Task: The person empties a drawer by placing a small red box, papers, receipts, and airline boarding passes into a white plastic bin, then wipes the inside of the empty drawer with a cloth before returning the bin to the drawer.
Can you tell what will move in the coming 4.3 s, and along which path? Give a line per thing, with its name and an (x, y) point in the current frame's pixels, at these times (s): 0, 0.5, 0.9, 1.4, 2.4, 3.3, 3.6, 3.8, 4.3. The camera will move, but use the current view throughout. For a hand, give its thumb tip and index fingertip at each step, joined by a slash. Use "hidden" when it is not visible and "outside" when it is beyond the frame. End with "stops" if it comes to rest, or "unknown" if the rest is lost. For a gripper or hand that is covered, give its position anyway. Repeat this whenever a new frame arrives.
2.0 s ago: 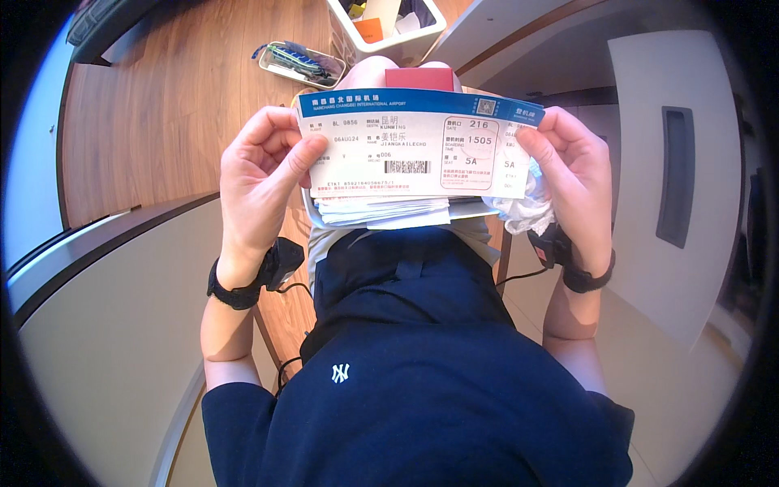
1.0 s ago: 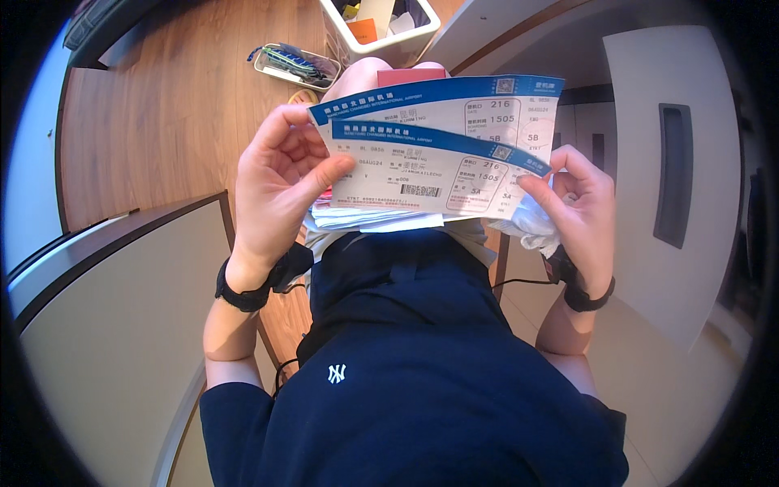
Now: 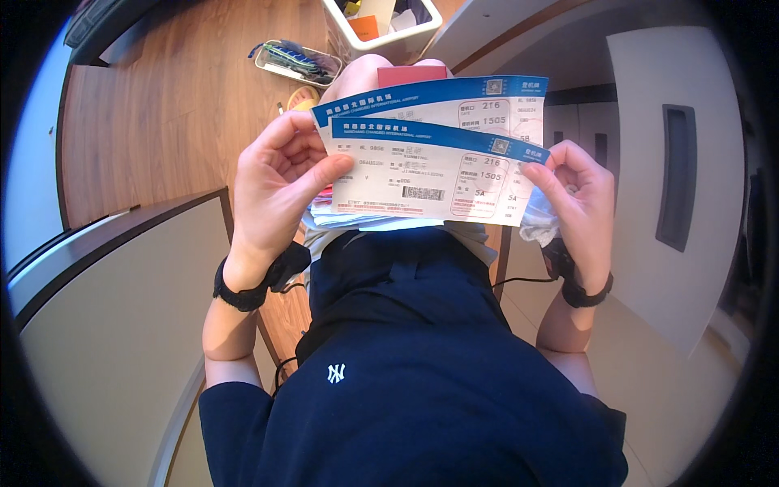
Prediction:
blue and white boarding passes: (432, 151) (433, 163) (433, 169) (548, 92) (546, 112) (400, 163) (405, 171) (405, 165) hidden
crumpled white cloth: (540, 219) (538, 221) (536, 201) (558, 196) (544, 211) (504, 186) (525, 149) (521, 149) (518, 146)
white document with red stamps: hidden hidden hidden hidden (390, 192) (390, 192) (390, 192) (390, 192) (388, 161)
stack of red envelopes and papers: (371, 220) (371, 220) (371, 220) (394, 190) (392, 141) (394, 139) (393, 147) (398, 149) (395, 142)
left hand: (349, 160)/(336, 126) (345, 157)/(334, 129) (357, 160)/(349, 135) (359, 221)/(360, 200) (360, 154)/(362, 142) (344, 140)/(342, 134) (338, 141)/(354, 140) (375, 209)/(374, 153) (358, 162)/(355, 158)
right hand: (523, 165)/(539, 173) (525, 160)/(532, 173) (529, 147)/(543, 115) (585, 142)/(588, 133) (574, 168)/(579, 160) (494, 157)/(483, 140) (474, 166)/(463, 157) (465, 164)/(459, 160) (456, 159)/(456, 153)

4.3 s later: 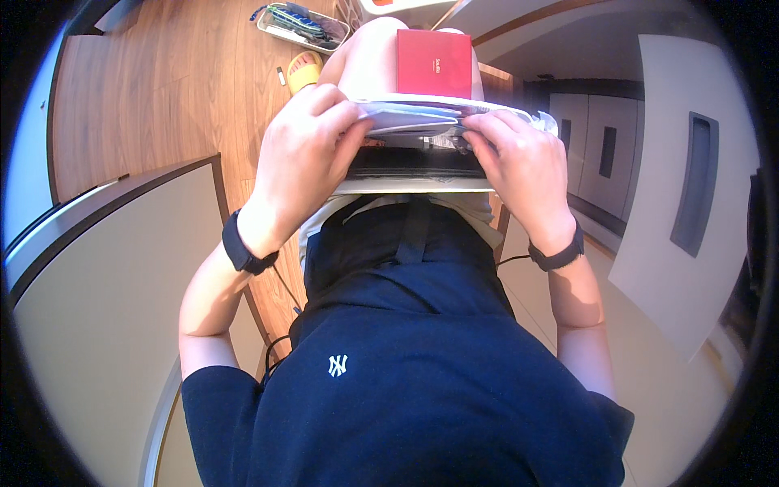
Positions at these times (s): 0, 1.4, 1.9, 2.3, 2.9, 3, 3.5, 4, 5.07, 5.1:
crumpled white cloth: (544, 125) (539, 147) (542, 146) (537, 152) (512, 217) (536, 207) (533, 215) (559, 215) (536, 181) (537, 179)
white document with red stamps: (408, 122) (406, 120) (411, 118) (410, 123) (452, 107) (455, 104) (462, 130) (457, 176) (428, 190) (429, 191)
stack of red envelopes and papers: (411, 105) (476, 122) stops
flat black wallet: (411, 163) (405, 148) (406, 143) (395, 166) (457, 168) (457, 168) (457, 168) hidden hidden hidden
left hand: (367, 124)/(364, 120) (366, 115)/(361, 105) (368, 105)/(365, 96) (366, 108)/(361, 98) (385, 137)/(386, 125) (356, 104)/(352, 100) (356, 105)/(382, 84) (353, 204)/(375, 186) (453, 232)/(469, 205) (450, 238)/(471, 211)
right hand: (475, 131)/(476, 125) (476, 163)/(467, 141) (481, 157)/(470, 136) (474, 174)/(460, 153) (512, 147)/(513, 133) (540, 136)/(540, 126) (525, 150)/(517, 130) (547, 167)/(529, 146) (470, 242)/(495, 173) (470, 243)/(494, 176)

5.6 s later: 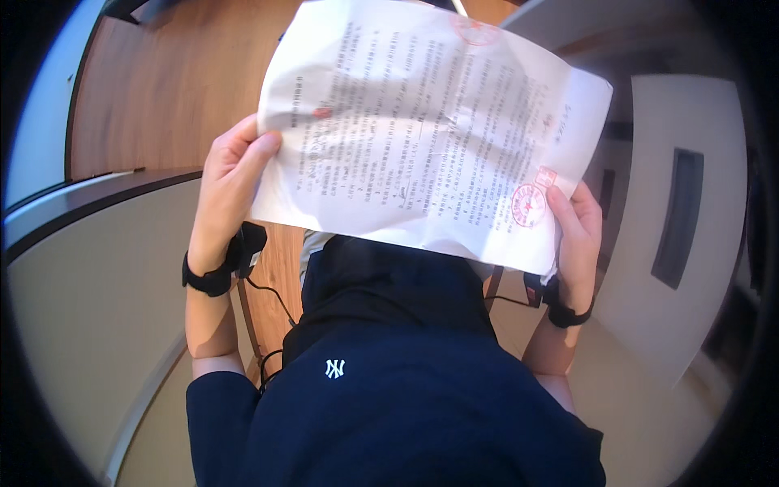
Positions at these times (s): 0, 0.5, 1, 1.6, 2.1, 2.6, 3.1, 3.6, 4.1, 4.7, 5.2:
crumpled white cloth: (537, 248) (550, 260) (556, 281) (555, 270) (552, 279) (538, 281) (528, 263) (530, 231) (543, 220) (559, 230) (565, 242)
white document with red stamps: (428, 134) (422, 118) (446, 132) (474, 135) (480, 163) (492, 168) (479, 180) (493, 209) (515, 284) (591, 158) (588, 184)
stack of red envelopes and papers: (471, 170) (471, 170) (471, 170) (471, 170) (471, 170) (471, 170) (471, 170) (471, 170) (471, 170) (412, 173) (427, 148)
left hand: (270, 128)/(295, 119) (294, 98)/(310, 105) (303, 59)/(310, 65) (374, 69)/(380, 72) (412, 132)/(408, 95) (458, 185)/(415, 79) (468, 206)/(446, 67) (479, 231)/(497, 121) (465, 279)/(480, 269) (384, 221)/(397, 205) (384, 168)/(395, 154)
right hand: (551, 186)/(539, 168) (546, 184)/(532, 174) (554, 209)/(539, 193) (549, 201)/(536, 188) (544, 205)/(529, 195) (533, 209)/(520, 197) (552, 226)/(517, 217) (497, 226)/(517, 184) (535, 256)/(536, 240) (607, 198)/(615, 182) (608, 215)/(621, 199)

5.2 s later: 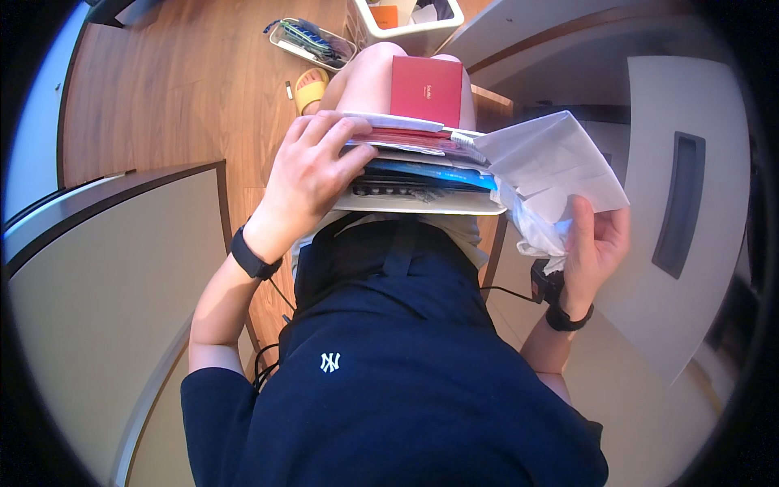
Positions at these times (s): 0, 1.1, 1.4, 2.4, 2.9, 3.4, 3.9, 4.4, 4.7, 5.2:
crumpled white cloth: (533, 224) (525, 169) (525, 161) (525, 162) (521, 177) (534, 206) (554, 172) (535, 244) (553, 193) (535, 208)
white document with red stamps: (554, 168) (400, 156) (412, 156) (419, 159) (419, 185) (446, 200) stops
small folded printed leaflet: (464, 139) (464, 139) (464, 139) (464, 139) (464, 139) (464, 139) (466, 147) (499, 151) (467, 147) outside
stack of red envelopes and papers: (399, 139) (390, 139) (387, 140) (389, 138) (390, 146) (390, 146) (388, 151) (384, 157) stops
left hand: (358, 159)/(367, 146) (340, 196)/(357, 188) (354, 193)/(357, 165) (332, 177)/(345, 157) (352, 179)/(355, 166) (353, 184)/(361, 171) (440, 182)/(458, 156) (454, 157)/(454, 96) (428, 151)/(436, 80) outside
right hand: (575, 197)/(588, 182) (453, 167)/(446, 161) (456, 158)/(451, 152) (448, 164)/(454, 150) (456, 192)/(458, 193) (486, 223)/(493, 187) (483, 175)/(488, 153) (546, 205)/(554, 191) (520, 207)/(523, 196) (539, 204)/(549, 186)

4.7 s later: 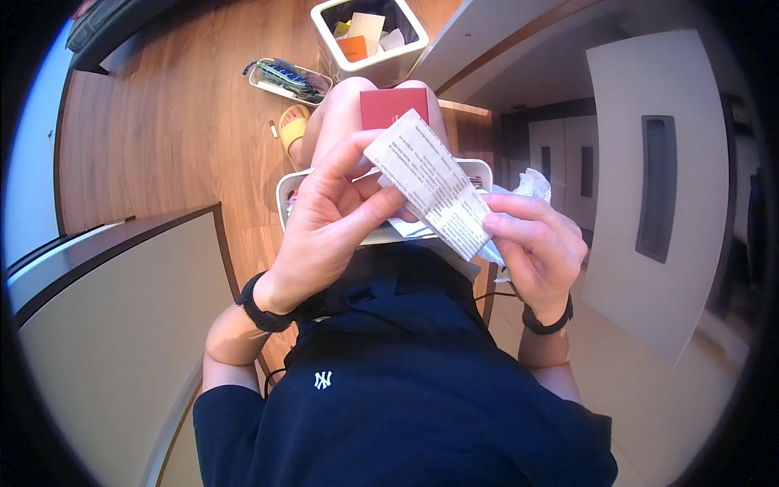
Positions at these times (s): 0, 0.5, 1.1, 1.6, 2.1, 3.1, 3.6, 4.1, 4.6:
blue and white boarding passes: (382, 199) (382, 199) (382, 199) (382, 199) (382, 199) (382, 199) (382, 199) (418, 180) (419, 176)
crumpled white cloth: (517, 207) (503, 223) (527, 234) (526, 175) (522, 177) (515, 182) (511, 234) (504, 218) (518, 188)
white document with red stamps: (411, 228) (411, 228) (411, 228) (411, 228) (411, 228) (411, 228) (411, 228) (411, 228) (420, 187)
small folded printed leaflet: (430, 183) (297, 41) hidden hidden hidden hidden hidden hidden hidden
stack of red envelopes and papers: (365, 193) (365, 193) (365, 193) (363, 194) (377, 176) (383, 179) (377, 170) (378, 166) (379, 163)
left hand: (396, 192)/(396, 125) (273, 48)/(282, 36) (373, 132)/(400, 100) (407, 247)/(430, 221) (388, 232)/(391, 222) (361, 200)/(375, 190) (357, 205)/(372, 188) (353, 183)/(362, 181) (363, 198)/(374, 181)
right hand: (490, 224)/(488, 215) (509, 218)/(513, 202) (533, 208)/(534, 192) (473, 174)/(479, 173) (470, 181)/(475, 178) (457, 193)/(462, 187) (490, 208)/(493, 199) (470, 217)/(474, 207) (466, 186)/(469, 184)

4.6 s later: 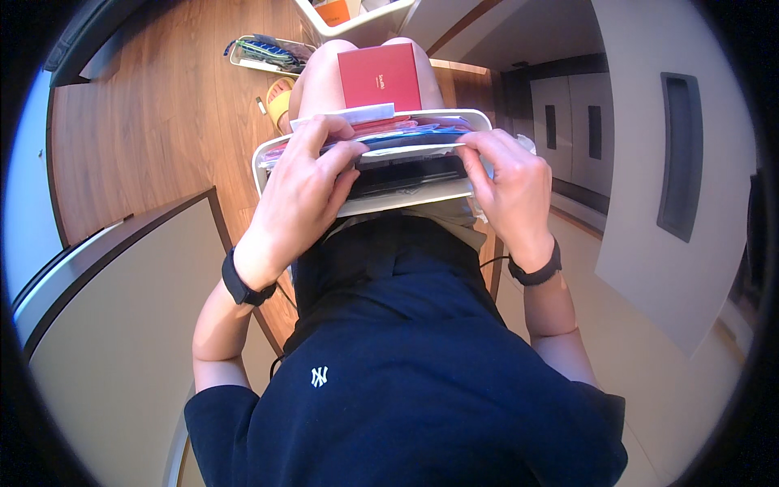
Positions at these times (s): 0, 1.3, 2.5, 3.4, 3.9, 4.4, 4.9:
blue and white boarding passes: (408, 139) (398, 148) (398, 200) (403, 195) stops
crumpled white cloth: (523, 149) (517, 148) (501, 175) (632, 286) (683, 355) hidden (664, 110)
white document with red stamps: (411, 151) (403, 166) (411, 210) (355, 110) stops
white plastic bin: (375, 167) (375, 167) (375, 167) (375, 162) outside hidden (392, 18)
stack of red envelopes and papers: (368, 128) (372, 131) (362, 171) (347, 150) stops
left hand: (350, 168)/(359, 149) (368, 193)/(350, 166) (343, 193)/(357, 166) (285, 171)/(271, 133) unknown
right hand: (464, 148)/(468, 145) (464, 168)/(466, 161) (444, 204)/(442, 151) (480, 164)/(490, 163) (697, 348)/(719, 303) unknown

